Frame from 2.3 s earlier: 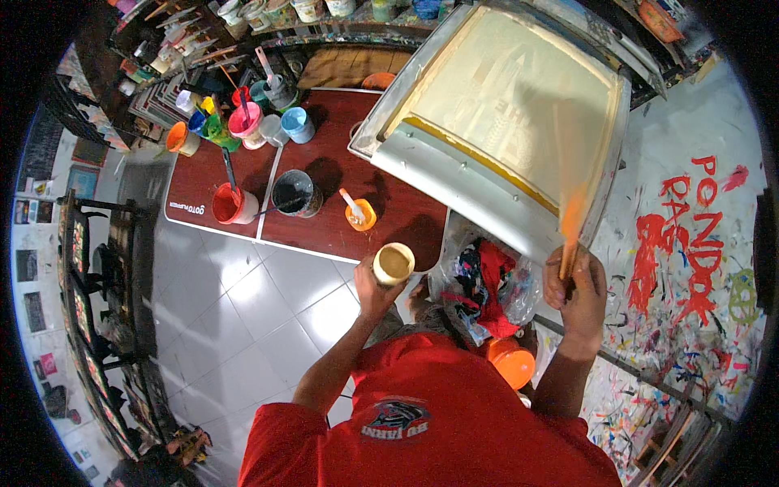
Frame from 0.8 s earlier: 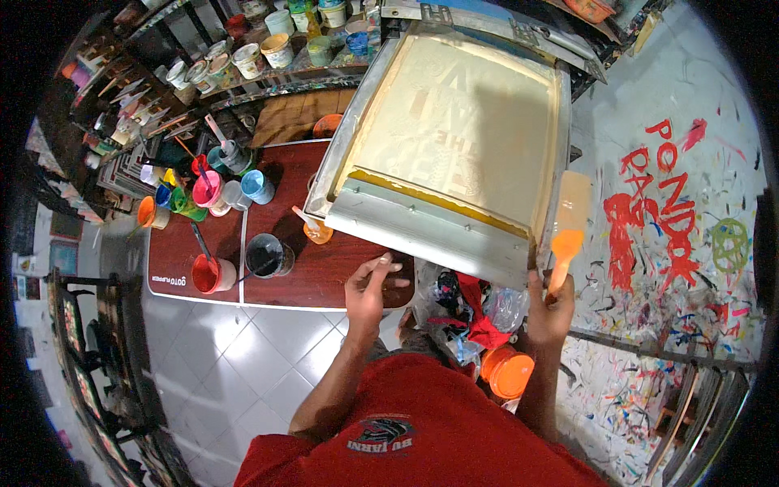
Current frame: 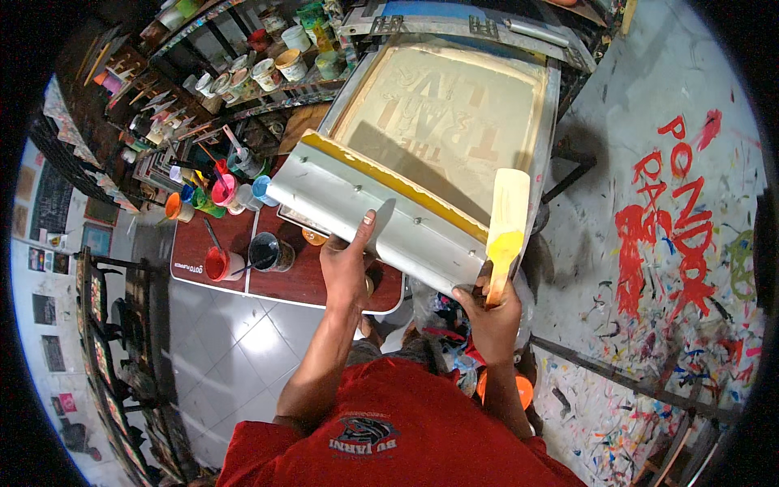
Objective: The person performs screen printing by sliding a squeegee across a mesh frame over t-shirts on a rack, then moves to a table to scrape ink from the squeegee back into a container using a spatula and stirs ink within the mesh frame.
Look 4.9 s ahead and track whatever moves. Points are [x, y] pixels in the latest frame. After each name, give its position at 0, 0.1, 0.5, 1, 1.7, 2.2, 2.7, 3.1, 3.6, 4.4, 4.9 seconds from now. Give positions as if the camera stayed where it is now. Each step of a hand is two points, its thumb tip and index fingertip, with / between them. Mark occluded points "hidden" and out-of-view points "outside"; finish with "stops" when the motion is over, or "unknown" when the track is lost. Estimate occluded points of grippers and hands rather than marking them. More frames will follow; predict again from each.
orange plastic spatula: [504, 243] [501, 244] [465, 243] [434, 239] [398, 194] [330, 102] [309, 140] [330, 279] [324, 276] [237, 243] [239, 216]
aluminium squeegee with yellow blade: [380, 214] [373, 212] [290, 146] [249, 111] [266, 103] [259, 103] [203, 135] [149, 181] [154, 177] [201, 187] [210, 218]
left hand: [368, 219]/[364, 217] [360, 214]/[358, 211] [248, 150]/[262, 146] [198, 122]/[216, 113] [232, 130]/[242, 119] [233, 144]/[240, 133] [163, 182]/[185, 167] [96, 208]/[110, 172] [100, 200]/[115, 168] [154, 210]/[182, 186] [169, 227]/[195, 203]
right hand: [457, 292]/[478, 287] [451, 292]/[472, 286] [473, 290]/[478, 280] [448, 286]/[463, 263] [416, 244]/[433, 223] [357, 172]/[384, 143] [355, 243]/[373, 195] [365, 317]/[368, 287] [354, 310]/[359, 283] [271, 284]/[276, 255] [271, 276]/[280, 241]

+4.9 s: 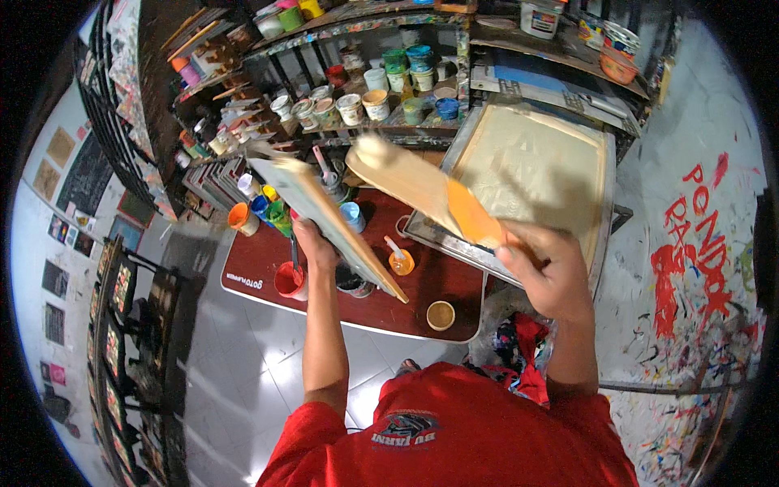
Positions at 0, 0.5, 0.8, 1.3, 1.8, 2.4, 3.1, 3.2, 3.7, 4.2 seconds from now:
orange plastic spatula: [458, 205] [421, 313] [414, 310] [407, 312] [391, 306] [362, 278] [391, 252] [415, 280] [463, 317] [460, 324]
aluminium squeegee with yellow blade: [329, 222] [240, 227] [237, 228] [243, 224] [251, 223] [284, 228] [323, 282] [303, 275] [349, 286] [389, 282]
left hand: [299, 215]/[325, 201] [235, 179]/[239, 186] [229, 183]/[233, 187] [241, 183]/[246, 188] [259, 208]/[285, 201] [303, 225]/[339, 219] [303, 247]/[333, 232] [286, 259]/[311, 243] [340, 302]/[338, 303] [391, 294]/[378, 296]
right hand: [490, 256]/[491, 232] [456, 327]/[452, 311] [448, 325]/[444, 304] [442, 326]/[438, 308] [429, 322]/[426, 303] [412, 305]/[408, 278] [437, 290]/[437, 256] [454, 312]/[455, 283] [487, 337]/[485, 326] [484, 338]/[480, 326]

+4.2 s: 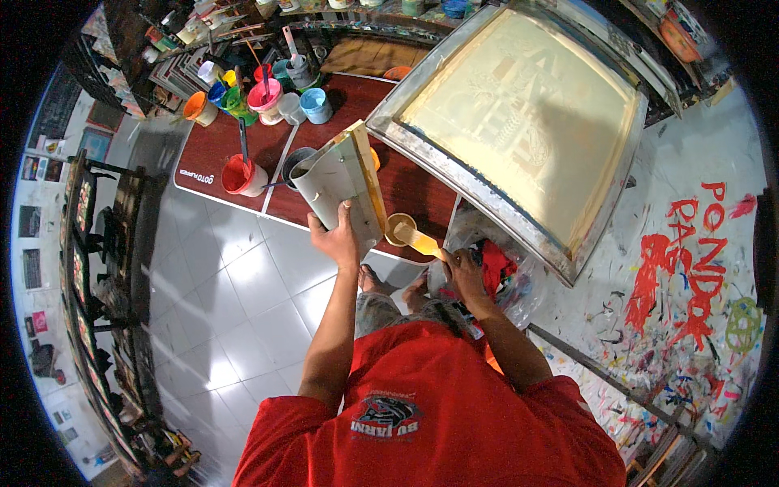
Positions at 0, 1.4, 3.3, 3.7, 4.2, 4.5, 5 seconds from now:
orange plastic spatula: [422, 242] [436, 254] [292, 254] [339, 226] [372, 265] [347, 254] [394, 214]
aluminium squeegee with yellow blade: [342, 185] [279, 216] [219, 203] [242, 218] [193, 223] [213, 216] [245, 219]
left hand: [341, 200]/[327, 201] [244, 234]/[259, 219] [224, 196]/[250, 174] [194, 204]/[211, 180] [135, 243]/[148, 214] [162, 228]/[189, 198] [214, 241]/[237, 230]
right hand: [446, 263]/[444, 248] [456, 281]/[456, 264] [338, 270]/[337, 236] [379, 254]/[379, 223] [400, 283]/[402, 263] [377, 272]/[381, 253] [425, 248]/[422, 223]

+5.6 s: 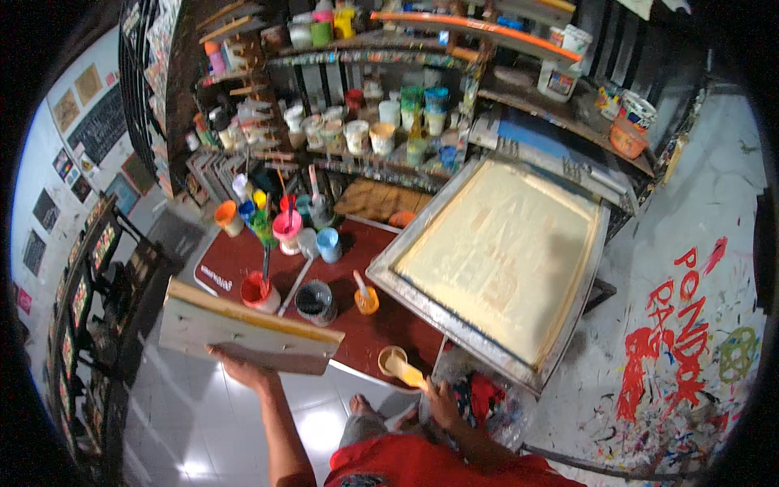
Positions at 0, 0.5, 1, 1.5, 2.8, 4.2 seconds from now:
orange plastic spatula: [411, 375] [437, 387] [379, 333] [342, 300] [731, 317] [513, 463]
aluminium squeegee with yellow blade: [250, 329] [230, 317] [240, 317] [212, 257] outside hidden
left hand: [207, 351]/[220, 330] [181, 342]/[186, 317] [188, 324]/[205, 299] [154, 269]/[178, 246] unknown
right hand: [428, 393]/[429, 378] [449, 407]/[453, 393] [330, 365]/[346, 341] [274, 312]/[282, 303] [678, 273]/[674, 287] [467, 451]/[455, 461]

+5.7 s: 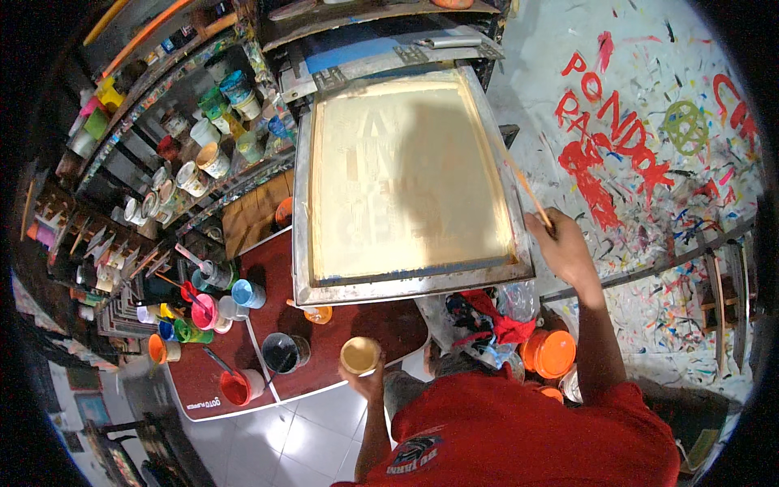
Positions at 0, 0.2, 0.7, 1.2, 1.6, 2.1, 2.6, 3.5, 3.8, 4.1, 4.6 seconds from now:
small cup of cream ink: [360, 357] [304, 361] [309, 249] [392, 186] [394, 181] [385, 183] [386, 170] [386, 138] [407, 129] [399, 131] [376, 139]
orange plastic spatula: [523, 184] [493, 149] [520, 259] [518, 263] [515, 245] [502, 193] [487, 151] [467, 109] [453, 132] [448, 155] [459, 167]
left hand: [383, 356]/[346, 354] [332, 355]/[286, 356] [345, 272]/[296, 232] [404, 217]/[369, 169] [407, 212]/[370, 168] [401, 215]/[362, 172] [402, 201]/[365, 163] [403, 166]/[365, 139] [421, 156]/[386, 126] [416, 159]/[382, 124] [397, 162]/[360, 138]
right hand: [539, 216]/[541, 223] [511, 178]/[513, 185] [553, 296]/[557, 288] [540, 304]/[544, 303] [539, 278]/[539, 277] [526, 215]/[525, 217] [507, 165]/[507, 170] [491, 143]/[492, 134] [494, 173]/[488, 157] [496, 202]/[481, 176] [502, 204]/[494, 188]

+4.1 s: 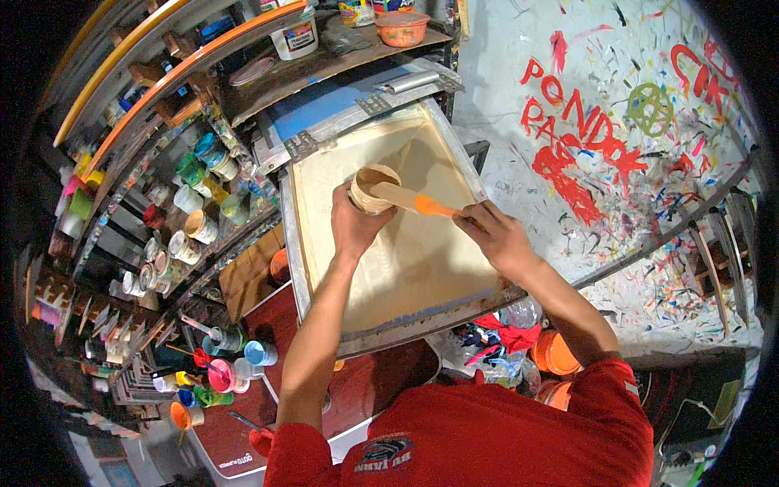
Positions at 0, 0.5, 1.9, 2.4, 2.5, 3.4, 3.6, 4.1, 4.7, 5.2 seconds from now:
small cup of cream ink: [374, 190] [354, 201] [347, 210] [342, 223] [335, 227] [342, 206] [341, 212] [328, 216] [331, 262] [332, 267]
orange plastic spatula: [424, 203] [436, 215] [419, 134] [382, 144] [373, 147] [374, 212] [379, 221] [408, 206] [381, 145] [368, 141]
left hand: [394, 210]/[356, 182] [377, 217]/[338, 199] [368, 229]/[328, 208] [362, 242]/[322, 224] [358, 244]/[317, 228] [367, 222]/[337, 208] [362, 225]/[324, 210] [348, 231]/[311, 218] [357, 275]/[313, 260] [360, 283]/[315, 263]
right hand: [475, 238]/[457, 217] [481, 241]/[472, 229] [428, 145]/[429, 145] [393, 151]/[397, 158] [387, 154]/[388, 163] [426, 232]/[402, 217] [436, 241]/[409, 227] [458, 217]/[438, 206] [381, 160]/[384, 160] [374, 152]/[378, 154]

